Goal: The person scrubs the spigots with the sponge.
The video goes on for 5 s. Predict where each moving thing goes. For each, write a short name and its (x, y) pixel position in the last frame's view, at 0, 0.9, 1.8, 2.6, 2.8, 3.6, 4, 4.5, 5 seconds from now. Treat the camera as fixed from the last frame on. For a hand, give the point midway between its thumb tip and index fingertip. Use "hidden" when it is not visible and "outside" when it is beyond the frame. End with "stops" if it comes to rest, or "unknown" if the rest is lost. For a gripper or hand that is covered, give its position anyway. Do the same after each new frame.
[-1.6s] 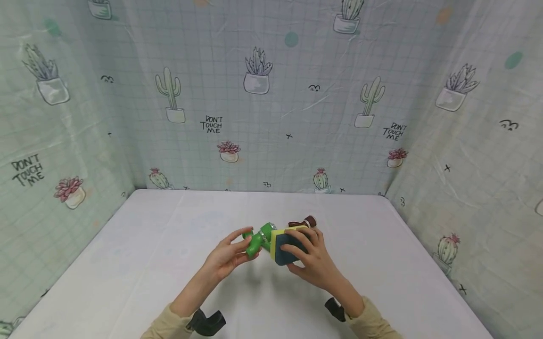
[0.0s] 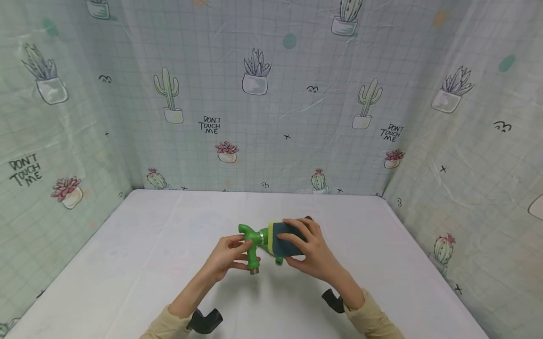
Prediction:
yellow and blue sponge: (285, 239) (282, 248) (287, 238) (286, 241) (287, 242) (287, 257) (288, 243) (293, 236) (286, 240)
right hand: (279, 250) (278, 257) (283, 247) (282, 252) (282, 253) (282, 267) (281, 253) (286, 242) (281, 246)

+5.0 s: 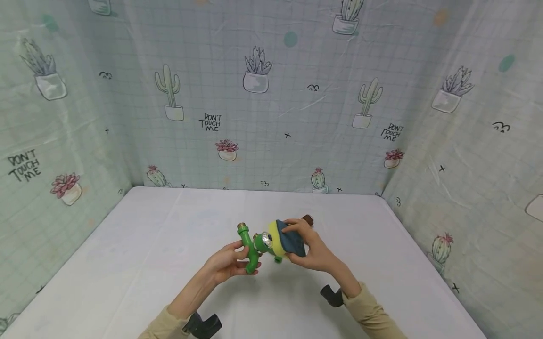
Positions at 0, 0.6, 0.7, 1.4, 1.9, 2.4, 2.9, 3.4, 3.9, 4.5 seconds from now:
yellow and blue sponge: (287, 238) (281, 219) (283, 220) (281, 225) (298, 231) (309, 231) (312, 234) (312, 236) (322, 239) (326, 238)
green spigot: (254, 246) (261, 264) (261, 263) (264, 262) (241, 250) (227, 230) (226, 236) (232, 240) (228, 240) (228, 240)
left hand: (252, 245) (261, 259) (262, 257) (264, 259) (236, 247) (221, 231) (223, 235) (223, 243) (262, 235) (283, 246)
right hand: (281, 244) (275, 225) (276, 226) (276, 230) (291, 237) (303, 237) (306, 240) (306, 243) (314, 245) (319, 245)

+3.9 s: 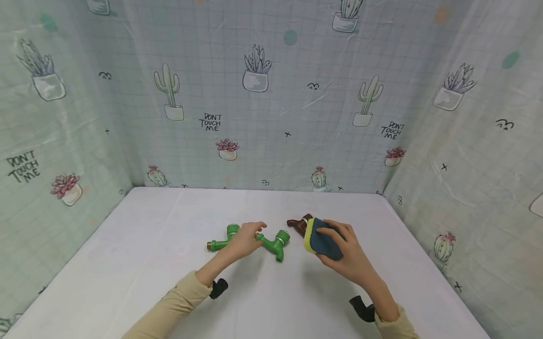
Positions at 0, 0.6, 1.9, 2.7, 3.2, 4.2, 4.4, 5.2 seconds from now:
yellow and blue sponge: (323, 238) (327, 238) (296, 242) (293, 249) (288, 252) (293, 232) (276, 252) (275, 250)
green spigot: (275, 245) (280, 250) (273, 241) (268, 252) (265, 255) (259, 245) stops
left hand: (262, 235) (284, 246) (272, 236) (265, 244) (262, 246) (250, 232) (254, 234) (254, 234)
right hand: (315, 245) (320, 244) (290, 248) (284, 256) (280, 259) (284, 241) (271, 259) (271, 259)

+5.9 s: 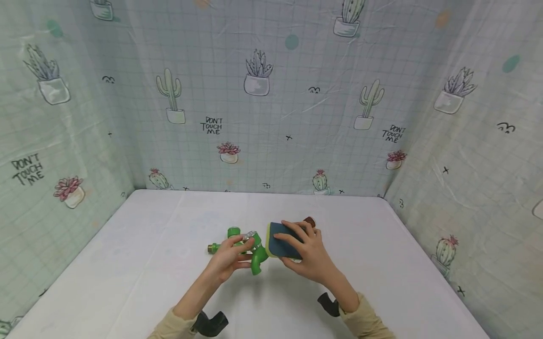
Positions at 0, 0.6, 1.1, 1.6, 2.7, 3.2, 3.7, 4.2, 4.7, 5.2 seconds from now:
yellow and blue sponge: (283, 241) (290, 229) (289, 232) (283, 240) (281, 260) (279, 246) (293, 241) (288, 246) (289, 239) (296, 228)
green spigot: (258, 254) (258, 255) (259, 254) (259, 246) (261, 245) (256, 242) (261, 243) (259, 238) (262, 244) (261, 254)
left hand: (253, 239) (254, 241) (252, 239) (250, 235) (249, 235) (251, 233) (248, 235) (245, 232) (248, 235) (251, 237)
right hand: (276, 248) (281, 237) (279, 237) (273, 244) (269, 269) (269, 251) (281, 248) (278, 251) (281, 247) (288, 233)

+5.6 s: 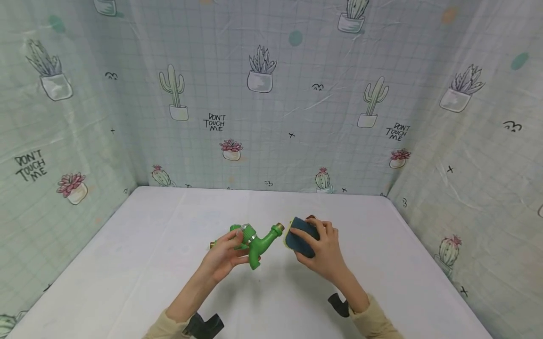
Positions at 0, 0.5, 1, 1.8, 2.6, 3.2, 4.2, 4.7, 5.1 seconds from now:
yellow and blue sponge: (301, 237) (299, 227) (300, 229) (288, 246) (299, 244) (295, 241) (290, 230) stops
green spigot: (258, 246) (262, 246) (261, 245) (281, 273) (259, 243) (265, 256) (273, 265) (273, 265) (272, 260)
left hand: (247, 231) (250, 231) (249, 231) (273, 254) (243, 248) (266, 258) (273, 262) (271, 261) (268, 254)
right hand: (293, 241) (294, 229) (296, 232) (279, 241) (291, 246) (286, 245) (280, 238) stops

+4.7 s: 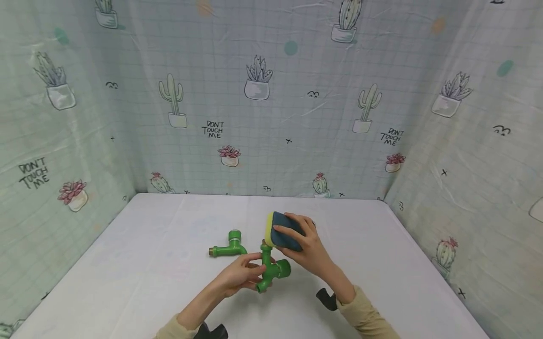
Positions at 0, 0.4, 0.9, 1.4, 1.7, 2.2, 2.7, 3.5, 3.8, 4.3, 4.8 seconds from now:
yellow and blue sponge: (284, 232) (285, 236) (277, 252) (292, 250) (282, 250) (281, 251) (276, 248) (291, 242) (280, 244) (287, 228) (291, 245)
green spigot: (271, 268) (270, 264) (260, 249) (263, 253) (259, 252) (259, 251) (253, 242) (260, 241) (256, 247) (265, 258) (258, 253)
left hand: (269, 264) (267, 257) (259, 242) (254, 240) (256, 241) (252, 239) (251, 235) (250, 232) (254, 237) (259, 252) (252, 248)
right hand: (276, 239) (276, 241) (267, 259) (282, 261) (276, 261) (278, 263) (268, 259) (281, 250) (271, 254) (278, 235) (286, 258)

